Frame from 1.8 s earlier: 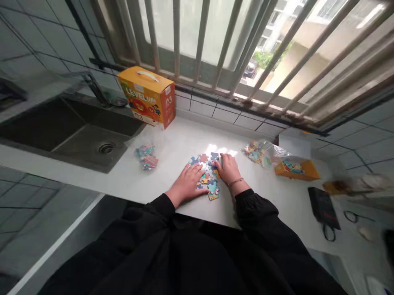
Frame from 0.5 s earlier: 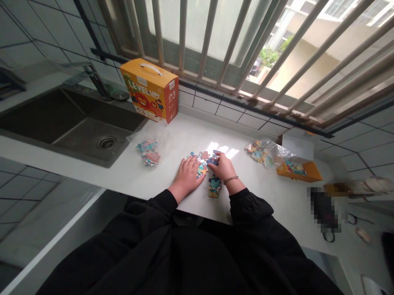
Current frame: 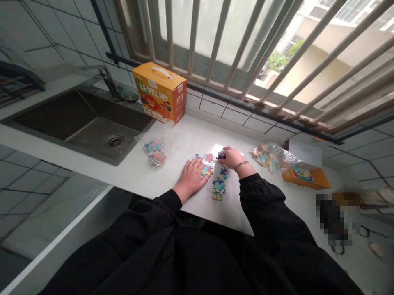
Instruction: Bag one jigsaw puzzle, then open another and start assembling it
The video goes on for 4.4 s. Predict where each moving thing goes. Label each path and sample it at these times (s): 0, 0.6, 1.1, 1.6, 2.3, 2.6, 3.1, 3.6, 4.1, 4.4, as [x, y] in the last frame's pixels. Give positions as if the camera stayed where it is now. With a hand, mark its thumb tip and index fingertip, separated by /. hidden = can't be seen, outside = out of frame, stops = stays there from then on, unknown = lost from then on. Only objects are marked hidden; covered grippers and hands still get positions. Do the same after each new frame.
stack of mostly blue jigsaw pieces: [221, 156] [225, 152] [225, 169] [220, 167] [210, 157] [209, 157] [214, 154] [215, 182] [217, 181] [221, 174]
right hand: [219, 162]/[221, 160] [221, 159]/[223, 150] [222, 175]/[225, 172] [217, 174]/[220, 165] [208, 163]/[211, 160] [208, 163]/[210, 159] [210, 162]/[214, 154] [212, 193]/[216, 181] [211, 190]/[218, 183] [216, 181]/[222, 175]

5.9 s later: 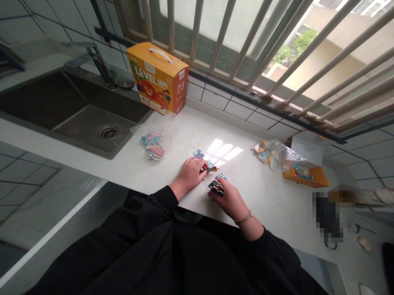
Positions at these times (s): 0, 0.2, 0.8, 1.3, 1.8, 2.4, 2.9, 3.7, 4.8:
clear plastic bag of puzzle pieces: [151, 142] [151, 142] [151, 142] [152, 140] [153, 138] [165, 164] [180, 162] [170, 166] [183, 172]
stack of mostly blue jigsaw pieces: [216, 187] [221, 178] [223, 180] [208, 204] [195, 233] [193, 227] [194, 226] [195, 228] [199, 228]
left hand: [205, 171]/[207, 169] [209, 176]/[209, 175] [206, 179]/[208, 175] [162, 160]/[159, 150] [159, 150]/[156, 151] [162, 169]/[154, 162] [185, 176]/[181, 168] [159, 163]/[160, 170] [176, 169]/[172, 174]
right hand: [210, 193]/[214, 188] [212, 181]/[217, 178] [216, 180]/[216, 176] [203, 211]/[198, 204] [194, 234]/[189, 231] [188, 231]/[188, 226] [189, 229]/[187, 225] [190, 232]/[187, 227] [197, 225]/[187, 216]

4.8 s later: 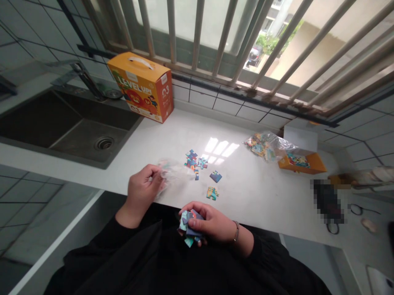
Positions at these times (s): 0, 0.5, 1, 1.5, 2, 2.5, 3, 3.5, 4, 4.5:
clear plastic bag of puzzle pieces: [174, 174] [183, 143] [190, 143] [195, 137] [182, 143] [201, 215] [185, 200] [151, 195] [152, 194] [156, 192]
stack of mostly blue jigsaw pieces: [191, 226] [203, 203] [193, 212] [198, 211] [215, 201] [204, 194] hidden hidden hidden hidden
bunch of yellow-green jigsaw pieces: [212, 193] [212, 193] [212, 193] [212, 193] hidden hidden hidden [212, 191] [199, 201] [204, 201]
left hand: [165, 172]/[162, 177] [158, 143]/[162, 146] [161, 168]/[154, 164] [196, 149]/[193, 128] [190, 145]/[188, 147] [195, 224]/[195, 233] [167, 217]/[178, 214] [141, 206]/[152, 202] [145, 203]/[154, 201] [152, 204]/[160, 204]
right hand: [187, 223]/[180, 216] [203, 199]/[195, 175] [190, 208]/[185, 196] [195, 206]/[190, 196] [213, 197]/[204, 184] [190, 194]/[193, 201] [226, 175]/[217, 173] [213, 198]/[212, 188] [203, 210]/[198, 200] [204, 209]/[203, 201]

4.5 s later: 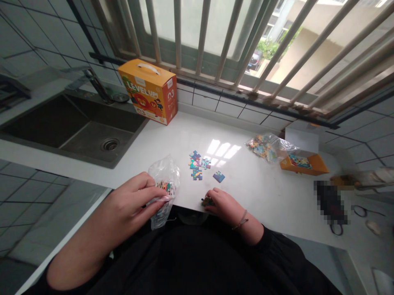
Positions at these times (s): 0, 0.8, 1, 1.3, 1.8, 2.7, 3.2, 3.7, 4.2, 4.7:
clear plastic bag of puzzle pieces: [163, 188] [173, 189] stops
bunch of yellow-green jigsaw pieces: [207, 201] [217, 178] [218, 179] [206, 183] [200, 181] [204, 177] [220, 168] [209, 164] [208, 164] [193, 165]
left hand: [161, 198]/[168, 199] [181, 200]/[183, 204] [179, 199]/[181, 203] [177, 200]/[180, 204] [176, 199]/[178, 205] [180, 198]/[182, 202] [181, 197]/[182, 201] [181, 197]/[182, 203] [178, 198]/[179, 202] [176, 199]/[178, 203]
right hand: [208, 208]/[207, 200] [215, 183]/[218, 179] [216, 183]/[218, 177] [203, 189]/[203, 172] [198, 188]/[200, 183] [202, 183]/[205, 176] [216, 173]/[221, 164] [207, 170]/[208, 158] [207, 169]/[209, 160] [192, 171]/[194, 160]

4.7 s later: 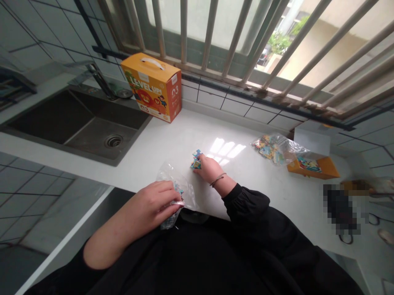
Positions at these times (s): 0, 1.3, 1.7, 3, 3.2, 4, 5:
clear plastic bag of puzzle pieces: [176, 190] [180, 194] [180, 189] [190, 177] [195, 173] [184, 178] [168, 180]
bunch of yellow-green jigsaw pieces: [196, 165] [182, 185] [210, 162] hidden hidden hidden hidden
left hand: [179, 202]/[181, 207] [201, 221]/[195, 225] [191, 212]/[186, 217] [194, 205]/[201, 211] [193, 199]/[200, 204] [172, 177]/[178, 172] [167, 188]/[174, 184]
right hand: [195, 171]/[197, 160] [171, 194]/[172, 192] [196, 168]/[198, 163] unknown

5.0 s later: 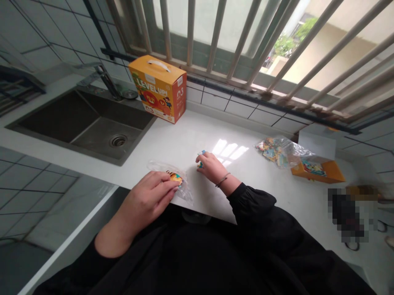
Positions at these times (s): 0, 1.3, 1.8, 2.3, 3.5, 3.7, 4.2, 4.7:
clear plastic bag of puzzle pieces: [174, 180] [178, 183] [174, 177] [173, 173] [221, 133] [221, 114] [222, 117] [222, 117]
small cluster of purple and teal jigsaw pieces: [201, 160] [185, 167] hidden hidden hidden hidden hidden hidden
small open orange puzzle box: [317, 170] [317, 170] [317, 170] [317, 170] [317, 170] [317, 170] [318, 166] [327, 164]
left hand: [173, 189]/[180, 185] [175, 186]/[180, 184] [176, 192]/[182, 194] [177, 199]/[183, 200] [217, 139]/[217, 129] [219, 132]/[212, 117] [220, 182]/[221, 182] [219, 203]/[222, 197]
right hand: [198, 170]/[197, 162] [180, 169]/[181, 169] unknown

